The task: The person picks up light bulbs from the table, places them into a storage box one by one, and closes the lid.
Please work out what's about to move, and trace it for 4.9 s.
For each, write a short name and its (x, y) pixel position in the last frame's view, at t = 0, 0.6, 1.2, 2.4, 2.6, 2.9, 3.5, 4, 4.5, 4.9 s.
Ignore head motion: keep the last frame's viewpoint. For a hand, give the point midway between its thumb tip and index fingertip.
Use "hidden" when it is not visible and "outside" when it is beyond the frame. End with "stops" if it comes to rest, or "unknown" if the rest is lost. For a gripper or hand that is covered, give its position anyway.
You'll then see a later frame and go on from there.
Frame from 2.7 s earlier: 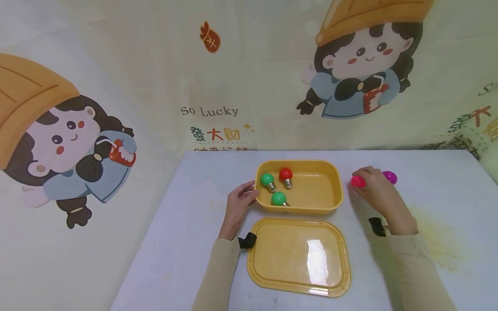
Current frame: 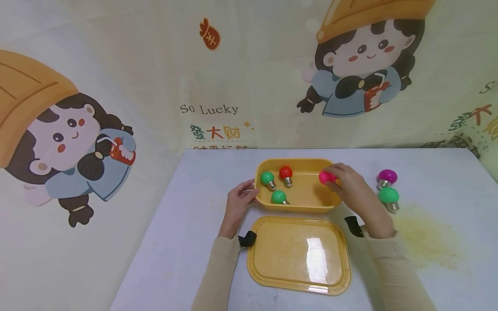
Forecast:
pink light bulb: (327, 179) (314, 184) (303, 190) (298, 191) (293, 195) stops
right hand: (327, 181) (314, 186) (303, 189) (298, 190) (299, 189) (304, 188) (325, 184) (338, 183) (356, 185) (369, 186)

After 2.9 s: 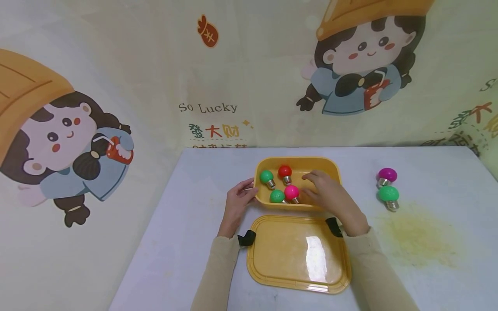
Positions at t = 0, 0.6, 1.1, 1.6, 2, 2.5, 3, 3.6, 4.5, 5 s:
green light bulb: (389, 197) (389, 197) (389, 197) (389, 197) (389, 197) (389, 197) (388, 193) (388, 193) (370, 184) (357, 182)
right hand: (304, 187) (325, 183) (338, 182) (355, 184) (369, 185) (379, 188) (384, 193) (387, 193) (367, 184) (354, 182)

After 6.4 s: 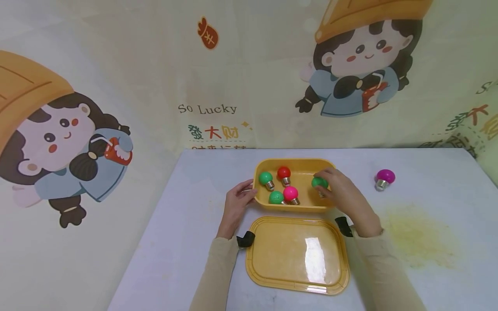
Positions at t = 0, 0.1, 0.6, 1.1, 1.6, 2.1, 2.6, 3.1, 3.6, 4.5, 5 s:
green light bulb: (320, 185) (317, 186) (311, 189) (309, 191) stops
right hand: (317, 185) (315, 186) (309, 190) (307, 191) (311, 185) (329, 179) (346, 176) (362, 176) (378, 174) (387, 177) (387, 176)

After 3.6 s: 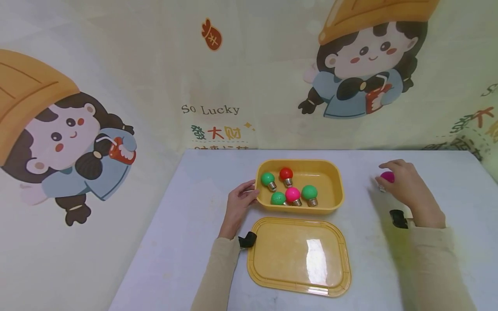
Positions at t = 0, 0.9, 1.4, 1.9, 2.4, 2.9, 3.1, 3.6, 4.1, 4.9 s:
purple light bulb: (387, 179) (387, 180) (387, 179) (382, 177) (372, 174) (361, 176) (358, 176) (349, 177) (342, 178) (326, 184)
right hand: (381, 176) (390, 179) (390, 179) (385, 177) (374, 175) (362, 177) (359, 178) (351, 179) (343, 180) (326, 185)

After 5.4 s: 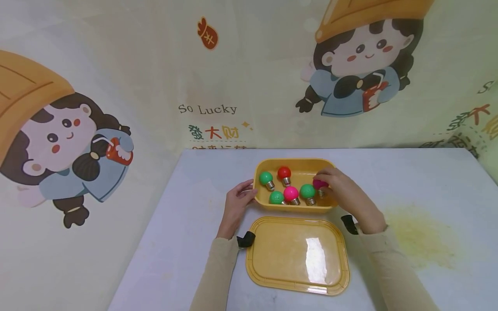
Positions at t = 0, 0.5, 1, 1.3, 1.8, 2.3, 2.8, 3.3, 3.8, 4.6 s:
purple light bulb: (321, 185) (318, 188) (316, 189) (324, 189) (330, 189) stops
left hand: (256, 186) (255, 187) (255, 186) (256, 186) (255, 187) (252, 198) (251, 210) (251, 217) (252, 224) (252, 229)
right hand: (320, 188) (316, 191) (315, 192) (320, 187) (326, 186) (336, 199) (347, 213) (340, 220) (336, 229) (334, 230)

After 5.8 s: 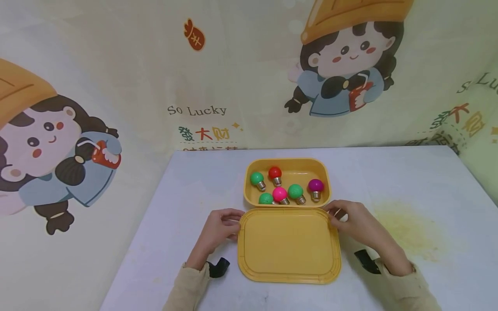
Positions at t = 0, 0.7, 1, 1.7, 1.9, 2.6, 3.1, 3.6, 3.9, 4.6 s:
yellow plastic lid: (289, 245) (291, 233) (292, 228) (291, 217) (290, 213) (287, 195) (287, 185) (286, 179) (286, 176) (287, 173)
left hand: (242, 224) (242, 213) (243, 207) (244, 203) (242, 198) (238, 185) (237, 187) (235, 182) stops
right hand: (328, 217) (332, 211) (334, 207) (335, 197) (335, 196) (335, 192) (336, 185) (335, 178) (337, 176) (337, 172)

